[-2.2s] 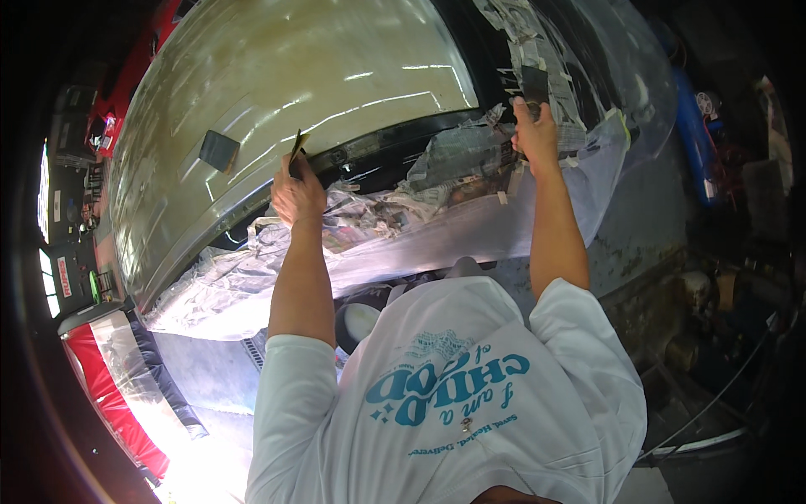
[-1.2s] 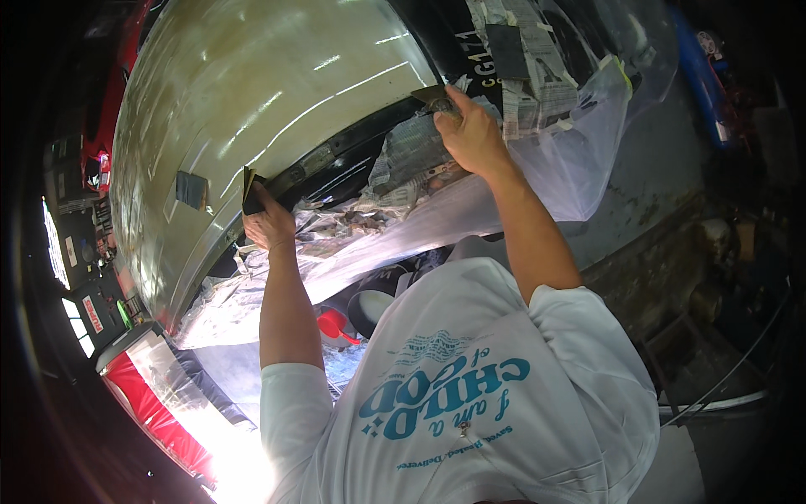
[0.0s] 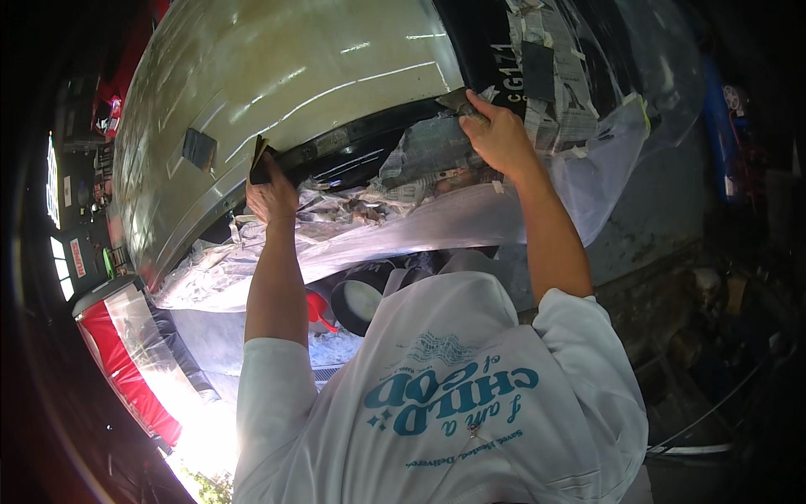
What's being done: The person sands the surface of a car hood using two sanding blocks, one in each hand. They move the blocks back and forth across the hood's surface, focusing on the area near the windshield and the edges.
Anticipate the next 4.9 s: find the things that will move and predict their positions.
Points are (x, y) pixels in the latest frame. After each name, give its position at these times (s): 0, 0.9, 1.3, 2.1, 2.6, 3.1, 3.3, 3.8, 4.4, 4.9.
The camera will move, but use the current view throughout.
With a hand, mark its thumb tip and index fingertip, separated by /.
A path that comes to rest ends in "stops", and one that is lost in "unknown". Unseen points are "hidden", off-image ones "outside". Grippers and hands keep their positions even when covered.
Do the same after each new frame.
metal scraper with dark handle: (461, 105) (465, 104) (463, 102) (465, 90) (466, 88) (468, 87) (468, 92) (467, 85) (469, 86) (492, 54)
right hand: (466, 121)/(472, 96) (466, 119)/(476, 93) (465, 116)/(476, 94) (466, 100)/(475, 76) (469, 102)/(475, 81) (472, 99)/(479, 81) (473, 105)/(479, 85) (474, 98)/(480, 78) (475, 101)/(480, 80) (487, 79)/(495, 65)

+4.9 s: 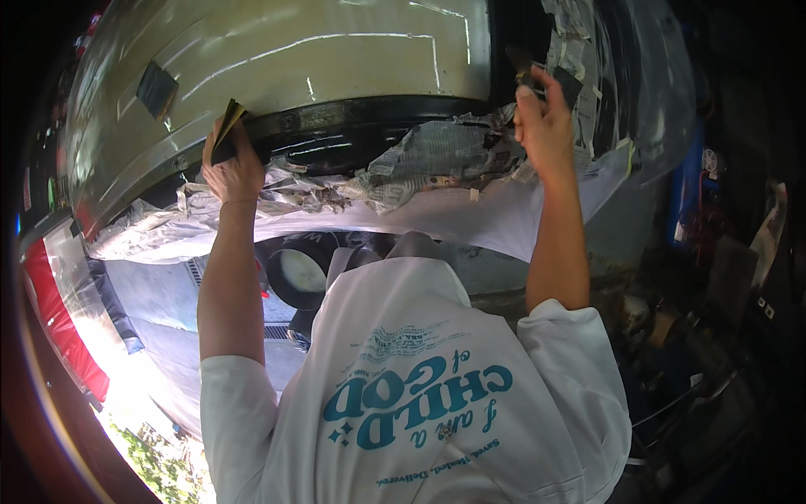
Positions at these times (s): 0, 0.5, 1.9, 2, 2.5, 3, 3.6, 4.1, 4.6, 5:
metal scraper with dark handle: (524, 69) (479, 118) (481, 122) (480, 117) (482, 113) (483, 119) (488, 118) (492, 121) (485, 114) (482, 128)
right hand: (512, 94)/(519, 79) (479, 134)/(493, 111) (477, 136)/(490, 118) (479, 133)/(490, 115) (479, 129)/(490, 112) (480, 136)/(493, 115) (487, 133)/(497, 116) (489, 136)/(505, 116) (483, 126)/(496, 106) (484, 142)/(501, 115)

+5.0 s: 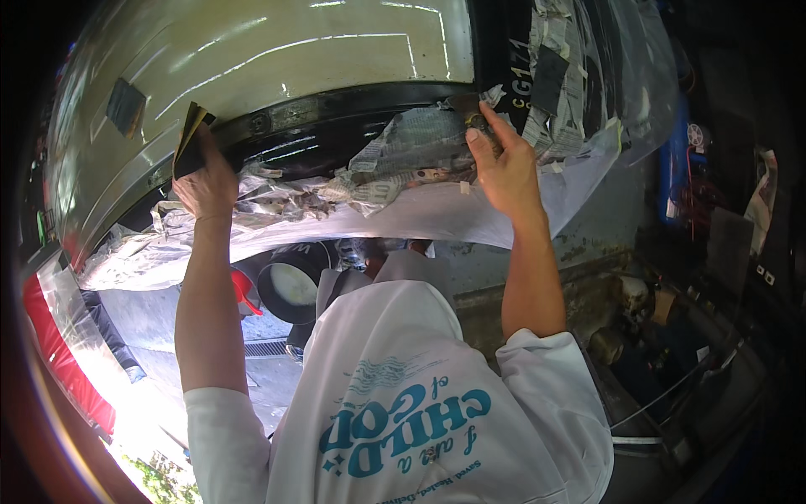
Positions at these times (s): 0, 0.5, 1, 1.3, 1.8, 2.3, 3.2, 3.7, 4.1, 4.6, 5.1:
folded black and yellow sandpaper: (190, 140) (189, 141) (188, 141) (185, 133) (180, 136) (181, 139) (186, 135) (186, 144) (184, 147) (175, 160) (170, 168)
metal scraper with dark handle: (470, 113) (469, 104) (468, 103) (478, 80) (461, 100) (461, 98) (469, 82) stops
left hand: (202, 126)/(199, 120) (203, 128)/(195, 117) (202, 129)/(195, 118) (201, 120)/(195, 117) (197, 121)/(191, 117) (198, 122)/(191, 115) (201, 123)/(193, 121) (202, 126)/(194, 124) (199, 128)/(192, 129) (190, 136)/(192, 136) (184, 144)/(188, 141)
right hand: (473, 128)/(488, 99) (465, 120)/(478, 100) (465, 120)/(477, 101) (471, 102)/(489, 81) (460, 118)/(475, 101) (462, 113)/(478, 95) (467, 102)/(480, 89) (470, 104)/(483, 84) (473, 98)/(481, 77) (475, 103)/(476, 84) (480, 103)/(475, 83)

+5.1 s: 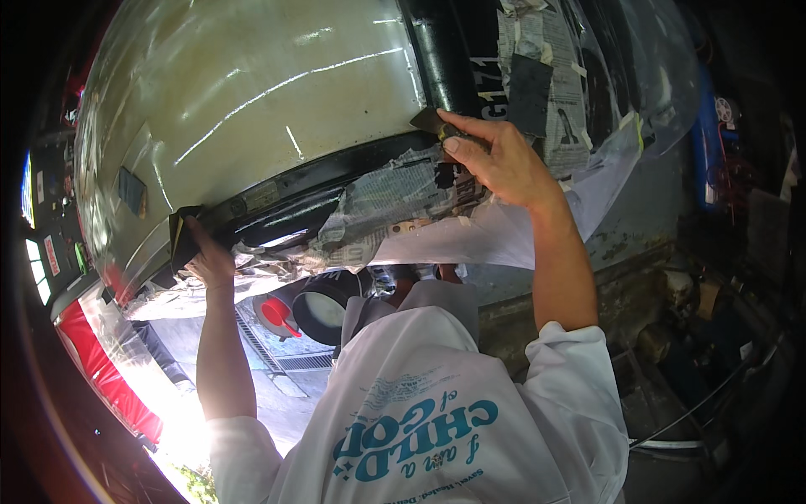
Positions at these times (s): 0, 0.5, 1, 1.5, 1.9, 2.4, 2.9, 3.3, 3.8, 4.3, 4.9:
folded black and yellow sandpaper: (183, 237) (182, 239) (184, 238) (188, 237) (189, 243) (190, 243) (191, 245) (193, 246) (195, 249) stops
metal scraper with dark handle: (438, 125) (431, 110) (423, 83) (416, 58) (414, 71) (419, 64) (403, 23) (405, 21) (401, 13) outside outside
left hand: (189, 218)/(195, 209) (192, 221)/(191, 211) (190, 218)/(192, 212) (193, 218)/(195, 211) (192, 221)/(197, 212) (194, 224)/(198, 214) (195, 223)/(199, 213) (197, 225)/(202, 216) (198, 225)/(204, 217) (198, 228)/(203, 218) (200, 232)/(205, 220)
right hand: (444, 145)/(445, 116) (437, 129)/(438, 101) (428, 103)/(432, 80) (421, 77)/(428, 53) (426, 90)/(427, 65) (426, 80)/(428, 57) (412, 38)/(419, 21) (411, 33)/(420, 18) (407, 22)/(415, 8) (407, 8)/outside outside

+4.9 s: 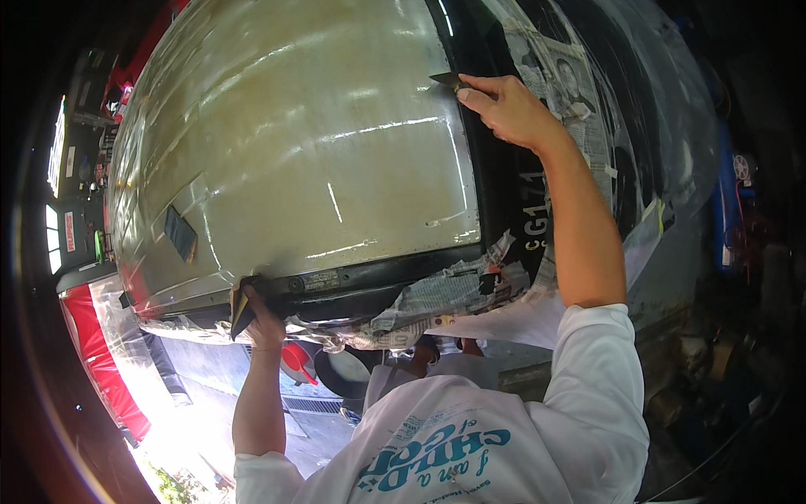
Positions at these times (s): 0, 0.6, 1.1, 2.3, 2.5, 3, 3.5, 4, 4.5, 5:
folded black and yellow sandpaper: (241, 309) (246, 316) (248, 325) stops
metal scraper with dark handle: (455, 83) (449, 72) (443, 50) (440, 38) (442, 38) (441, 38) (442, 42) (439, 37) (434, 29) (432, 17)
left hand: (245, 289)/(250, 278) (247, 294)/(254, 283) (250, 298)/(256, 287) (256, 302)/(259, 292) (253, 301)/(259, 293) (251, 300)/(257, 289) (252, 299)/(256, 287) (254, 302)/(257, 293) stops
right hand: (460, 99)/(464, 83) (452, 74)/(460, 64) (447, 58)/(454, 50) (445, 43)/(450, 38) (446, 49)/(451, 42) (445, 51)/(450, 38) (447, 49)/(452, 36) (445, 44)/(447, 33) (438, 33)/(446, 27) (434, 21)/(440, 16)

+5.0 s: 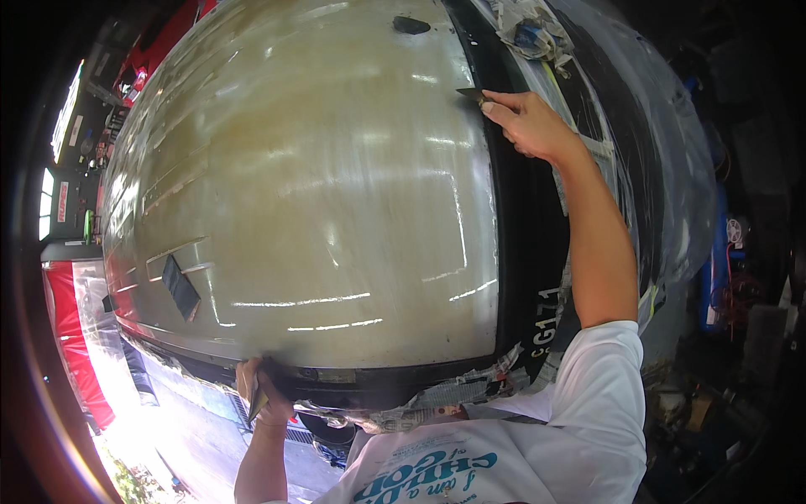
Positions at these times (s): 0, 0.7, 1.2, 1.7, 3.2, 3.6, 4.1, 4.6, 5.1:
metal scraper with dark handle: (479, 97) (470, 74) (463, 47) (458, 36) (455, 33) (458, 28) (456, 22) (457, 38) (464, 45)
right hand: (483, 106)/(485, 95) (473, 73)/(474, 68) (467, 55)/(471, 50) (464, 41)/(466, 40) (459, 38)/(463, 36) (460, 31)/(464, 32) (461, 25)/(463, 27) (464, 42)/(467, 36) (465, 45)/(469, 38)

